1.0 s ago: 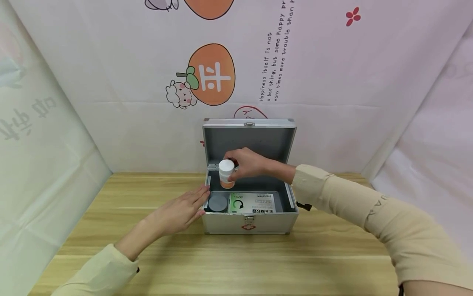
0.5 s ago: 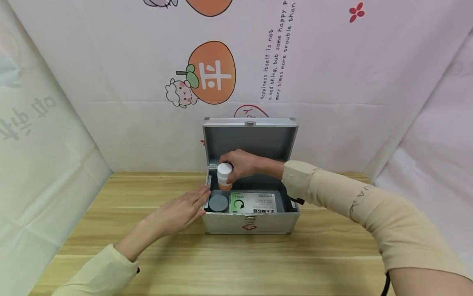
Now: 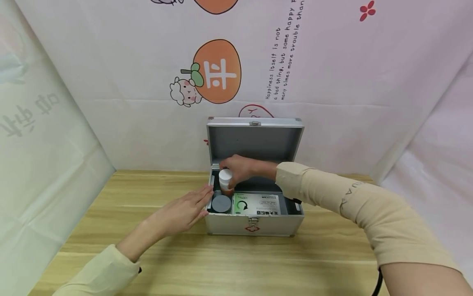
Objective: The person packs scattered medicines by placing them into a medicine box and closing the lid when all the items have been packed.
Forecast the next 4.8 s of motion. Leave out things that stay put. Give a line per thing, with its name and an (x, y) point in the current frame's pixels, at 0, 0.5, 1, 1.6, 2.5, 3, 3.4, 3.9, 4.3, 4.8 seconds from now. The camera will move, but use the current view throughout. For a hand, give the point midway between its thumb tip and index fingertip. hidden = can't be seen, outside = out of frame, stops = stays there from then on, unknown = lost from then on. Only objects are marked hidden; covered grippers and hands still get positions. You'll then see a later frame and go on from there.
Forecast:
white pill bottle with orange label: (226, 181) (224, 185) (221, 186) (221, 191) stops
right hand: (230, 181) (228, 187) (226, 189) (225, 192) (237, 179) (261, 166) (282, 149) (310, 120) (313, 129) (303, 147)

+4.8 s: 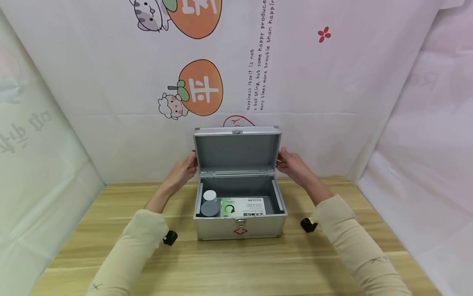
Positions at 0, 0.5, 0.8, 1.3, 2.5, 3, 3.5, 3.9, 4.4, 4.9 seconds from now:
silver medicine box lid: (237, 151) (237, 151) (238, 152) (238, 154) (238, 158) (239, 161) (239, 167) (239, 171) (239, 176) (239, 181)
left hand: (199, 155) (201, 157) (202, 159) (202, 160) (202, 164) (203, 167) (203, 171) (204, 175) stops
right hand: (283, 151) (281, 153) (281, 153) (281, 155) (281, 162) (287, 170) (283, 167) (281, 169) (282, 169) (283, 172)

